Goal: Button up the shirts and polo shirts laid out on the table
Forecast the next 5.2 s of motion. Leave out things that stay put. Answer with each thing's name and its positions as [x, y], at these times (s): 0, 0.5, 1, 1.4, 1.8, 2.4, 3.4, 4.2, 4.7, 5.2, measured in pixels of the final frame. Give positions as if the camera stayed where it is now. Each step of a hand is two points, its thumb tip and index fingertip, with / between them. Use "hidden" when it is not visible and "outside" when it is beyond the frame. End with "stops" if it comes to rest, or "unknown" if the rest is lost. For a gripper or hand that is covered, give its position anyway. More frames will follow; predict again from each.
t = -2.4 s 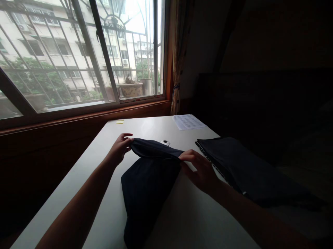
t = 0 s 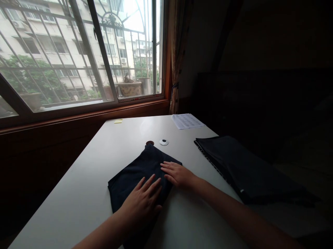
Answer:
navy blue garment: [142, 181] [141, 182] [141, 183] [147, 188] [148, 190] [147, 187] [141, 184] [143, 189] [144, 190] [155, 193]
left hand: [162, 209]/[166, 188] [165, 217]/[169, 191] [170, 216]/[174, 189] [164, 157]/[162, 149] [153, 151]/[151, 144] [153, 151]/[150, 144] [173, 228]/[177, 196] unknown
right hand: [166, 177]/[160, 169] [168, 180]/[163, 166] [172, 169]/[166, 160] [172, 170]/[168, 159] [179, 172]/[176, 160] [164, 203]/[157, 182] [175, 172]/[171, 164] [176, 171]/[173, 162] [179, 164]/[178, 159] [177, 156]/[179, 156]

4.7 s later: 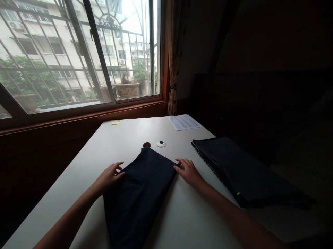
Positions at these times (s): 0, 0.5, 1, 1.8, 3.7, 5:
navy blue garment: [139, 194] [150, 197] [173, 199] [191, 195] [252, 165] [236, 169]
left hand: [126, 173]/[125, 164] [132, 195]/[133, 186] [138, 173]/[139, 170] [156, 162]/[152, 162] [247, 185]/[247, 184] unknown
right hand: [175, 167]/[175, 161] [174, 159]/[175, 159] [179, 159]/[183, 152] [211, 186]/[212, 164] unknown

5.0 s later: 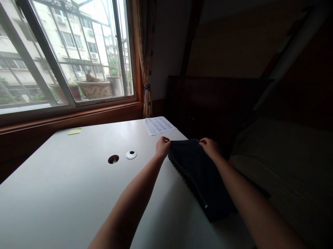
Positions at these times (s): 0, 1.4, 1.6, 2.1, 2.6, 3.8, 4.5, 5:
right hand: [201, 142]/[200, 142] [202, 157]/[199, 149] [216, 166]/[213, 155] [218, 176]/[211, 164] [229, 175]/[225, 163] [195, 194]/[189, 172] [212, 163]/[209, 154] [168, 156]/[167, 148]

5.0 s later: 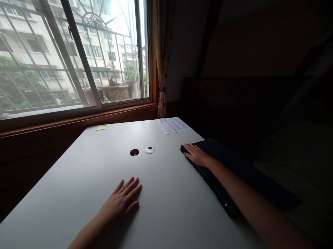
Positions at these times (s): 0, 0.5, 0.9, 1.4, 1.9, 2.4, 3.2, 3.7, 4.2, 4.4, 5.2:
left hand: [136, 203]/[142, 185] [137, 204]/[142, 185] [137, 203]/[142, 185] [137, 203]/[142, 186] [137, 202]/[142, 185] [134, 206]/[134, 180] [132, 207]/[133, 180] unknown
right hand: [184, 154]/[183, 146] [204, 142]/[205, 139] [208, 142]/[212, 139] unknown

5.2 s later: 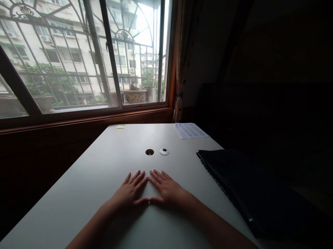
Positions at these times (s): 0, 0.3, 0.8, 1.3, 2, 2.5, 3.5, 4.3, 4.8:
navy blue garment: [251, 188] [251, 188] [251, 188] [251, 188] [251, 188] [251, 188] [252, 188] [175, 190] [140, 184]

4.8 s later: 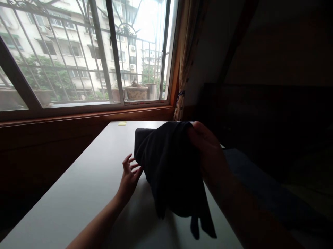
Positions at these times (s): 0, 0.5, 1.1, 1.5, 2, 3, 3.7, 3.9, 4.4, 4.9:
navy blue garment: [174, 173] [186, 171] [175, 175] [177, 173] [177, 180] [166, 198] [177, 183] [179, 185] [174, 191] [172, 191]
left hand: [141, 166]/[132, 155] [161, 191]/[161, 185] [133, 160]/[130, 154] [155, 194]/[161, 179] [131, 168]/[135, 167] [126, 160]/[126, 162] [155, 197]/[162, 183] [150, 186]/[157, 181] [126, 166]/[127, 166] [140, 173]/[144, 172]
right hand: [187, 128]/[189, 135] [195, 120]/[196, 124] [197, 141]/[194, 139] [198, 160]/[193, 156] [193, 181]/[188, 179] [145, 183]/[146, 180] [183, 145]/[180, 145] [186, 151]/[185, 147] [178, 190]/[173, 180] [192, 182]/[185, 171]

